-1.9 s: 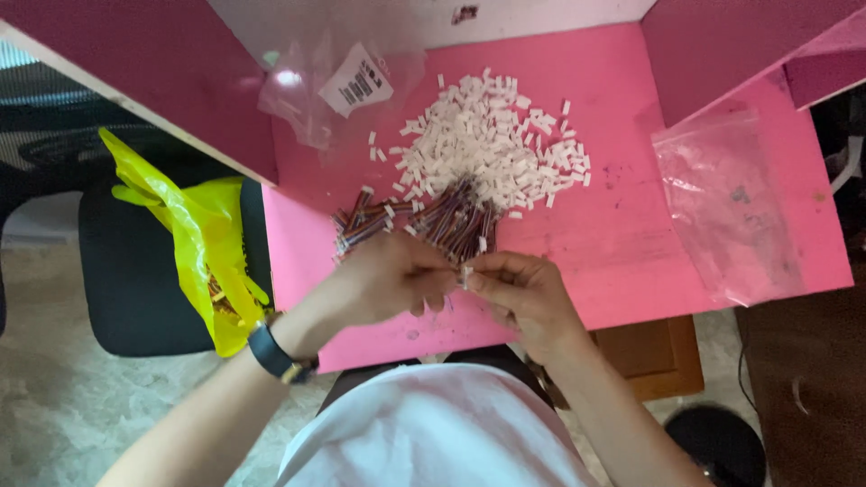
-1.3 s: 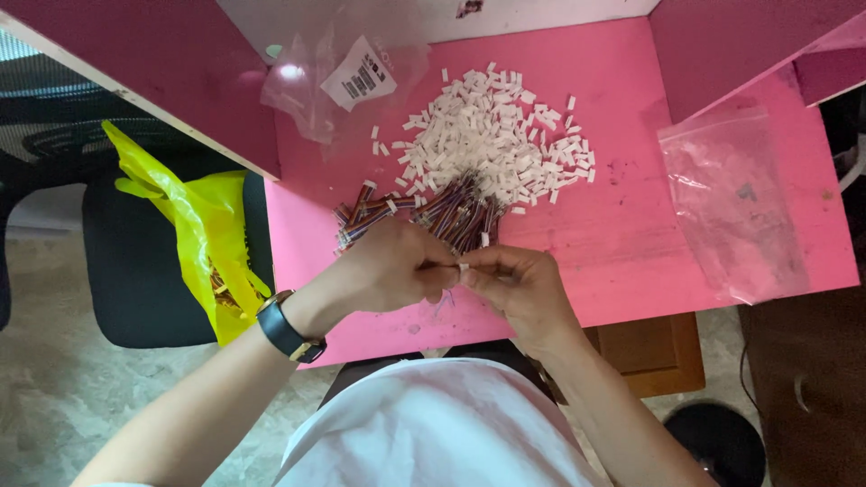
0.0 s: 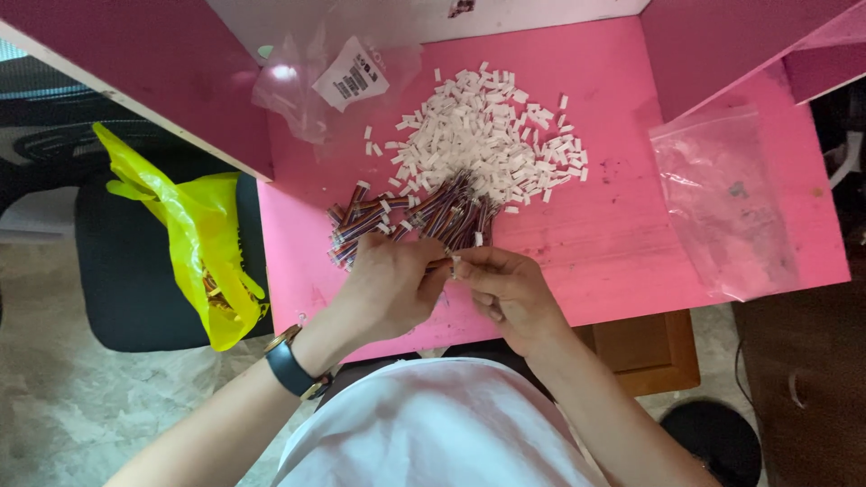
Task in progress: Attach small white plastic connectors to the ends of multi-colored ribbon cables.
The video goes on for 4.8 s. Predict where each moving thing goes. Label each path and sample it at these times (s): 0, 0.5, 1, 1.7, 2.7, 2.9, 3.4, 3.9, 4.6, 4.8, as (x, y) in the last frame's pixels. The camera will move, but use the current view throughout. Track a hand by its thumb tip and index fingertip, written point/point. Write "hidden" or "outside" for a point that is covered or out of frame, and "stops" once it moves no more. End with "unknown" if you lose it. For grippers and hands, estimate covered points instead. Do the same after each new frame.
multi-colored ribbon cable: (441, 262) (432, 283) hidden hidden hidden hidden hidden hidden hidden hidden
small white connector: (456, 261) (442, 282) hidden hidden hidden hidden hidden hidden hidden hidden
multi-colored ribbon cable: hidden hidden hidden (470, 229) (473, 285) (468, 284) (452, 275) (432, 296) (429, 287) (430, 286)
small white connector: hidden hidden hidden hidden hidden hidden hidden (472, 263) (478, 280) (476, 280)
left hand: (447, 268)/(433, 281) (414, 297)/(434, 295) (432, 241)/(421, 237) (484, 241)/(484, 245) (494, 266)/(492, 285) (492, 263)/(493, 278) (483, 244)/(490, 254) (454, 276)/(468, 284) (457, 287)/(467, 299) (457, 288)/(466, 297)
right hand: (456, 273)/(456, 256) (446, 291)/(446, 279) (482, 264)/(477, 266) (476, 250)/(477, 263) (491, 230)/(492, 244) (493, 231)/(492, 242) (495, 228)/(488, 232) (490, 258)/(475, 239) (493, 281)/(479, 266) (493, 285)/(482, 265)

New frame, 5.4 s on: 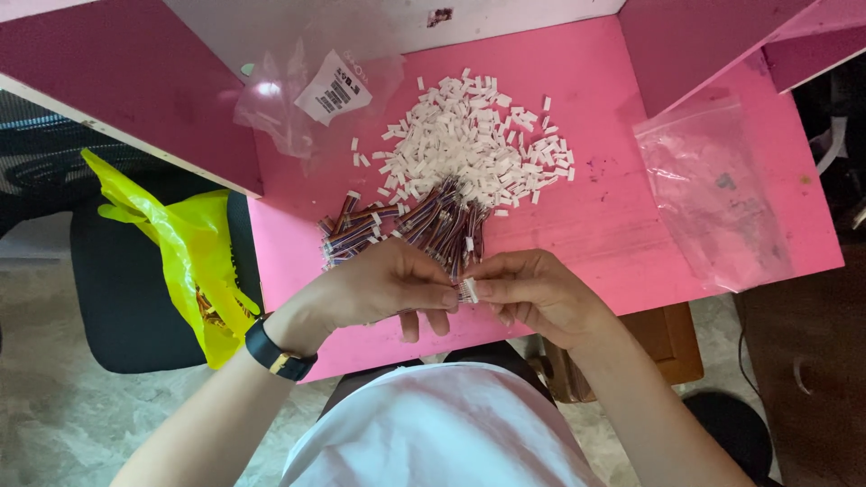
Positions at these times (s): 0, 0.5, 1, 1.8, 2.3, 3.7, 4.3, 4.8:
multi-colored ribbon cable: (422, 300) (448, 286) (445, 288) (432, 267) hidden hidden hidden hidden
small white connector: (470, 289) (461, 283) (458, 286) (448, 267) hidden hidden hidden hidden
multi-colored ribbon cable: hidden hidden hidden hidden hidden (452, 259) (436, 287) (428, 306)
left hand: (448, 300)/(459, 306) (447, 297)/(453, 302) (436, 294)/(447, 310) (438, 274)/(433, 283) (442, 255)/(434, 256) (445, 225)/(466, 229) (462, 256)/(466, 267) (450, 292)/(463, 290)
right hand: (483, 292)/(472, 274) (469, 292)/(464, 278) (457, 294)/(457, 276) (455, 272)/(456, 260) (493, 262)/(491, 271) (456, 291)/(458, 294) (481, 244)/(471, 239) (486, 259)/(472, 249)

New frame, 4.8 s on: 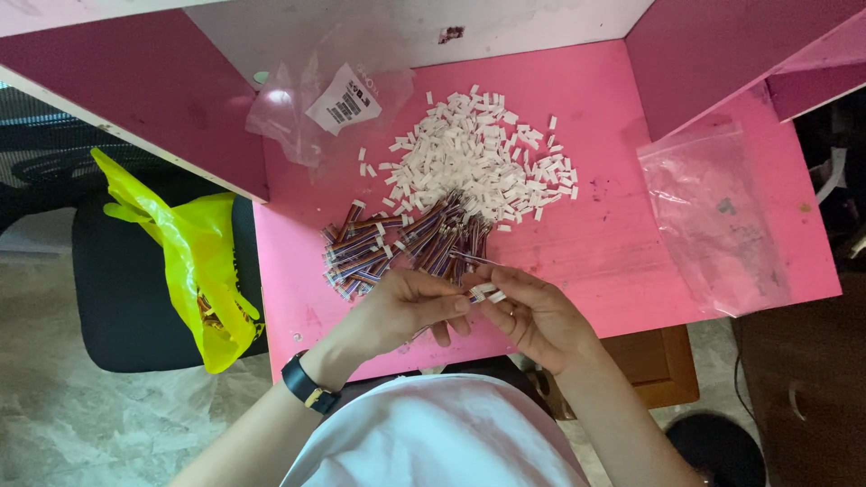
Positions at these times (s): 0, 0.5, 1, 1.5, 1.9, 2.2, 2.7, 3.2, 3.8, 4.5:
multi-colored ribbon cable: (436, 319) (433, 313) (449, 323) (411, 318) (412, 315) (416, 314) (424, 307) (421, 316) (441, 290) (440, 279)
small white connector: (479, 291) (474, 302) (486, 322) (473, 300) (473, 298) (469, 304) (463, 293) (458, 303) (460, 288) (459, 279)
left hand: (459, 306)/(471, 304) (457, 314)/(468, 308) (466, 331)/(479, 330) (452, 310)/(462, 311) (450, 309)/(457, 308) (450, 307)/(455, 307) (444, 303)/(455, 311) (438, 310)/(452, 323) (440, 304)/(447, 318) (448, 286)/(433, 288)
right hand: (494, 274)/(480, 263) (482, 313)/(471, 310) (466, 302)/(450, 287) (488, 302)/(474, 282) (487, 305)/(476, 283) (478, 312)/(473, 291) (465, 302)/(465, 284) (461, 310)/(460, 292) (459, 301)/(461, 283) (460, 289)/(460, 275)

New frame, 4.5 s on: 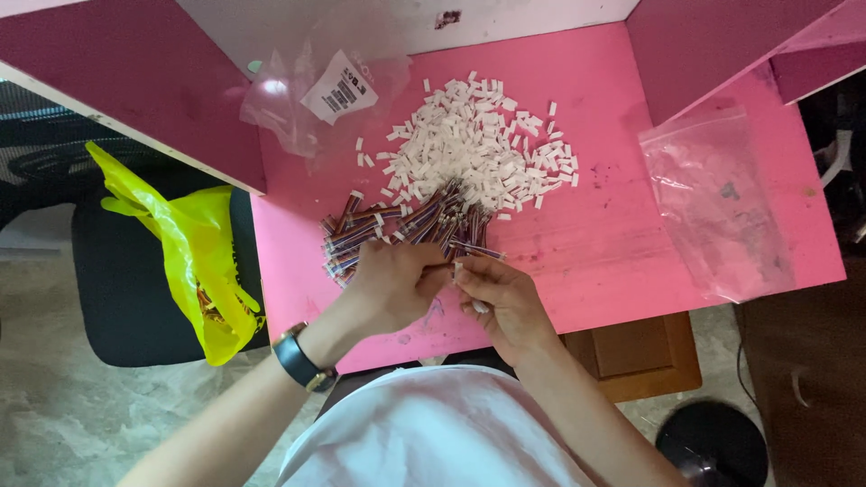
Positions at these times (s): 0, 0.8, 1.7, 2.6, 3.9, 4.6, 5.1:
multi-colored ribbon cable: hidden hidden (450, 286) (438, 286) (415, 304) (418, 326) (405, 320)
small white connector: hidden hidden hidden hidden (455, 267) (470, 303) (465, 298)
left hand: (446, 275)/(431, 277) (446, 286)/(447, 288) (466, 260)/(470, 271) (464, 260)/(473, 264) (443, 283)/(455, 286) (455, 320)/(461, 331) (444, 317)/(450, 329)
right hand: (458, 278)/(459, 263) (501, 283)/(502, 291) (498, 260)/(482, 268) (470, 236)/(470, 257) (480, 277)/(468, 258) (472, 305)/(456, 277) (482, 301)/(464, 288)

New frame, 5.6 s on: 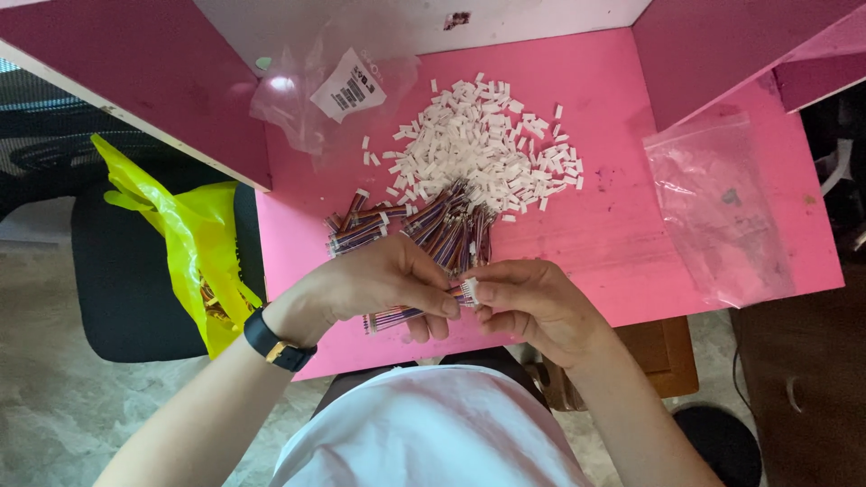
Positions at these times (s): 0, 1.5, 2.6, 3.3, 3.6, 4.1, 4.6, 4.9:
multi-colored ribbon cable: (409, 311) (444, 287) hidden hidden hidden hidden hidden hidden
bunch of ribbon cables with white connectors: (364, 229) (364, 229) (394, 227) (345, 244) (249, 261) (151, 276) (87, 293) (155, 288)
yellow plastic bag: (195, 249) (195, 249) (195, 249) (195, 249) (195, 249) (195, 249) (149, 266) (163, 266)
left hand: (452, 311)/(456, 312) (441, 296)/(451, 308) (400, 265)/(376, 203) (355, 231)/(355, 237) (261, 257)/(260, 259) (157, 267)/(169, 262) (85, 283)/(98, 275) (98, 259)/(91, 277)
right hand: (488, 293)/(472, 277) (463, 294)/(462, 279) (511, 175)/(526, 144) (518, 161)/(531, 135) (463, 178)/(461, 175) (411, 216)/(408, 201) (433, 220)/(438, 207) (441, 206)/(439, 199)

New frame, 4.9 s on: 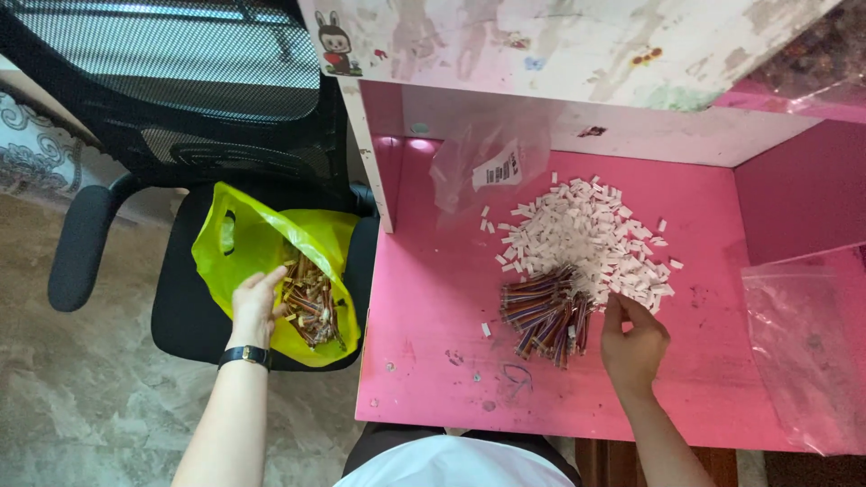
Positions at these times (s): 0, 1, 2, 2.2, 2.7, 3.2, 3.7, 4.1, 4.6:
handful of white connectors: hidden hidden (662, 321) (666, 342) (670, 366) (669, 377) (679, 346) stops
multi-colored ribbon cable: hidden hidden hidden hidden (648, 321) (645, 330) (644, 350) stops
left hand: (282, 266)/(260, 277) (585, 307)/(579, 307) (618, 311)/(606, 308) (589, 328)/(573, 330) (678, 315)/(650, 314) (656, 298)/(649, 303) (693, 333)/(680, 339) (692, 338)/(681, 346) (672, 333)/(672, 346)
right hand: (613, 303)/(612, 296) (639, 280)/(641, 270) (659, 288)/(643, 289) (665, 303)/(637, 315) (648, 338)/(645, 350) (635, 350)/(652, 372) (661, 304)/(660, 320) (661, 314)/(653, 315) (658, 315)/(650, 314)

